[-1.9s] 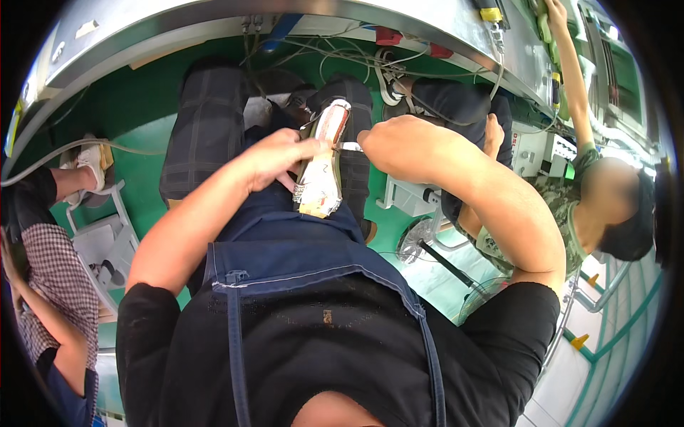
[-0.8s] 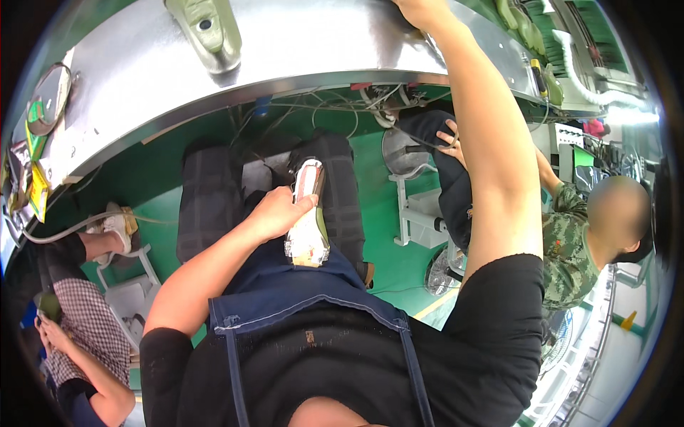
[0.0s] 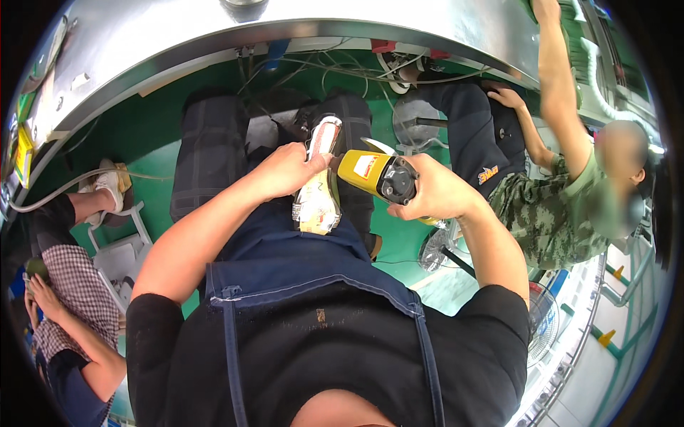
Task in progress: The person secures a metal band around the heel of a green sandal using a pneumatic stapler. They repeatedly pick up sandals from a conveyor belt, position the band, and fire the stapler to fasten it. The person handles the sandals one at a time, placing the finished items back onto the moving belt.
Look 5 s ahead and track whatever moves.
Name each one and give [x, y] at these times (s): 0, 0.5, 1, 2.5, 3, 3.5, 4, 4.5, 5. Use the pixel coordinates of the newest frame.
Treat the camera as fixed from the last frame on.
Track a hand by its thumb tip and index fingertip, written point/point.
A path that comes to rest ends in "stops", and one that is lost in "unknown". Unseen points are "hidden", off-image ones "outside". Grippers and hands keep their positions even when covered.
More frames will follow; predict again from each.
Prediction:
yellow-handled pliers: hidden hidden hidden [341, 149] [345, 156] [349, 161] [342, 165] outside hidden
yellow and black pneumatic stapler: [383, 178] [380, 176] [457, 80] outside outside outside outside outside outside
left hand: [331, 157]/[306, 176] [331, 153]/[301, 173] [327, 151]/[310, 154] [296, 106]/[323, 100] [327, 98]/[350, 118] [324, 107]/[345, 105] [321, 142]/[329, 155] [322, 147]/[311, 157] [326, 151]/[315, 146]
right hand: [393, 214]/[386, 185] [393, 211]/[382, 184] [443, 124]/[442, 95] [361, 179]/[363, 166] [373, 169]/[364, 164] [381, 168]/[370, 160] [368, 169]/[365, 161] [450, 0]/outside [433, 25]/[443, 11]

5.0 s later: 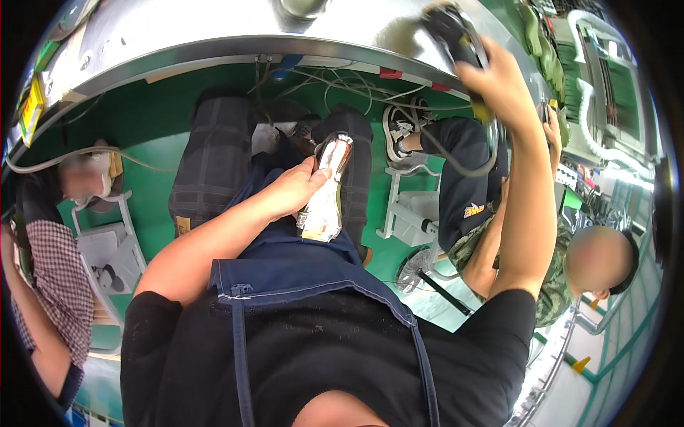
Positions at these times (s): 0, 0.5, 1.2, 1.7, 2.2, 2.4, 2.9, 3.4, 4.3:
green sandal on a shoe last: [325, 189] [321, 195] [326, 188] [324, 187] [333, 194] [355, 176] [358, 208] [345, 212] [328, 192]
yellow and black pneumatic stapler: [460, 45] [368, 170] [504, 75] [478, 38] [457, 7] stops
left hand: [331, 170]/[318, 162] [337, 177]/[324, 165] [340, 196]/[332, 176] [343, 180]/[334, 170] [348, 192]/[339, 167] [354, 209]/[350, 138] [350, 213]/[366, 128] [338, 220]/[358, 137] [326, 173]/[335, 131]
right hand: [452, 70]/[462, 56] [383, 209]/[381, 192] [484, 107]/[484, 86] outside [408, 94]/[417, 75] [386, 177]/[393, 149] [344, 247]/[374, 249] [339, 251]/[361, 251] [337, 226]/[350, 237]

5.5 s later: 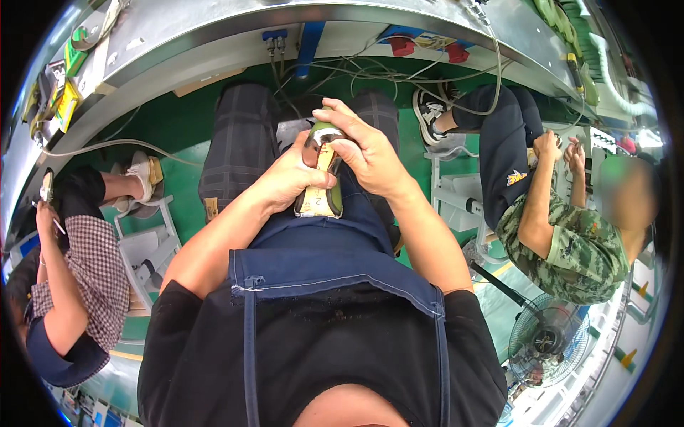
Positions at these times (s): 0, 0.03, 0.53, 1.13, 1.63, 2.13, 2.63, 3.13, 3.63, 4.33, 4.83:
green sandal on a shoe last: [321, 171] [320, 170] [313, 163] [274, 126] outside stops
green sandal on a shoe last: outside outside outside outside outside outside outside outside [395, 67] [346, 156] [342, 155]
shiny metallic heel band: [96, 27] [96, 27] [96, 27] [96, 27] [100, 21] outside outside outside [389, 91] [350, 118] [348, 115]
left hand: [331, 181]/[329, 137] [330, 180]/[328, 137] [301, 135]/[324, 139] [308, 145]/[302, 63] unknown
right hand: [330, 144]/[318, 113] [329, 143]/[317, 112] [308, 187]/[325, 106] [311, 175]/[305, 83] [162, 5]/outside outside outside outside [436, 56]/[400, 57] [351, 103]/[360, 99] [373, 106]/[358, 109]

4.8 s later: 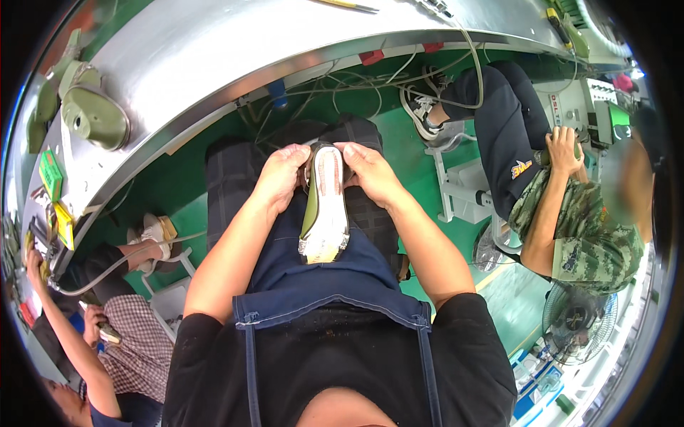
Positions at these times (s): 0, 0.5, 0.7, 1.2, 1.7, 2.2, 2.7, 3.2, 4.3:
yellow-handled pliers: [347, 4] hidden hidden hidden hidden hidden hidden hidden [354, 71]
left hand: [307, 145]/[315, 152] [324, 153]/[325, 145] [322, 158]/[322, 143] [322, 156]/[322, 144] [321, 150]/[320, 143] [321, 148]/[321, 141] [343, 213]/[334, 190] [339, 209]/[338, 198] [342, 208]/[326, 197]
right hand: [343, 147]/[331, 147] [336, 156]/[336, 145] [338, 155]/[338, 143] [340, 160]/[333, 143] [336, 152]/[332, 140] [332, 150]/[330, 144] [323, 187]/[323, 187] [320, 193]/[324, 201] [364, 101]/[358, 82]

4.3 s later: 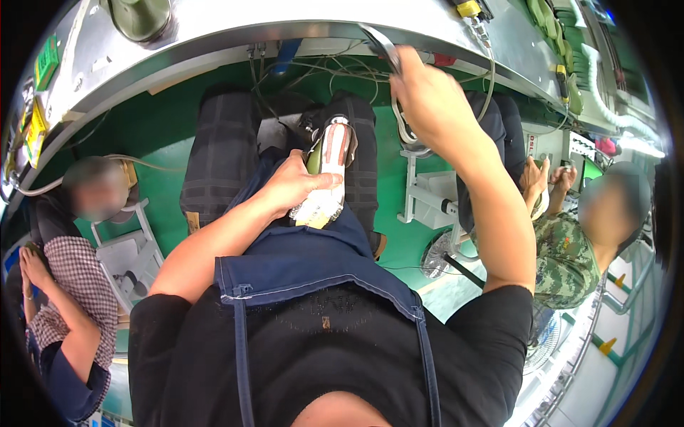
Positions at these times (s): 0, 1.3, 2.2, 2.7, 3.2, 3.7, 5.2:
yellow-handled pliers: [389, 56] [376, 159] [358, 167] [400, 96] hidden hidden [398, 32]
yellow and black pneumatic stapler: [468, 7] [468, 7] [468, 7] [468, 7] [461, 6] [415, 133] outside
left hand: [337, 178]/[317, 166] [340, 177]/[318, 164] [349, 153]/[322, 172] [338, 157]/[311, 172] [336, 157]/[308, 166] [337, 157]/[310, 169] [335, 180]/[310, 139]
right hand: [398, 83]/[398, 65] [391, 173]/[394, 164] [388, 182]/[384, 162] [420, 125]/[421, 111] outside [425, 178]/[417, 142] [405, 44]/[401, 27]

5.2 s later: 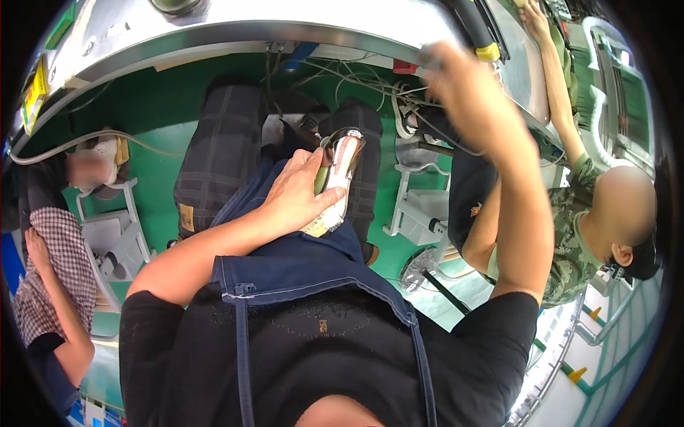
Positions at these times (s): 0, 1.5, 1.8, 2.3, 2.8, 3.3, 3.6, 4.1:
yellow-handled pliers: [433, 62] [365, 178] [361, 175] [360, 185] [501, 25] hidden hidden hidden
yellow and black pneumatic stapler: [473, 26] [473, 26] [473, 26] [473, 26] [473, 26] [482, 78] [387, 168] [383, 172]
left hand: [339, 194]/[320, 148] [334, 161]/[332, 141] [337, 161]/[327, 146] [342, 165]/[330, 151] [335, 164]/[321, 149] [340, 166]/[324, 152] [343, 169]/[326, 154] [348, 183]/[328, 154]
right hand: [438, 76]/[437, 57] [374, 193]/[379, 182] [382, 186]/[382, 176] [380, 196]/[382, 189] [482, 31]/[500, 25] [470, 110]/[471, 84] [398, 204]/[396, 185] [400, 210]/[397, 193]

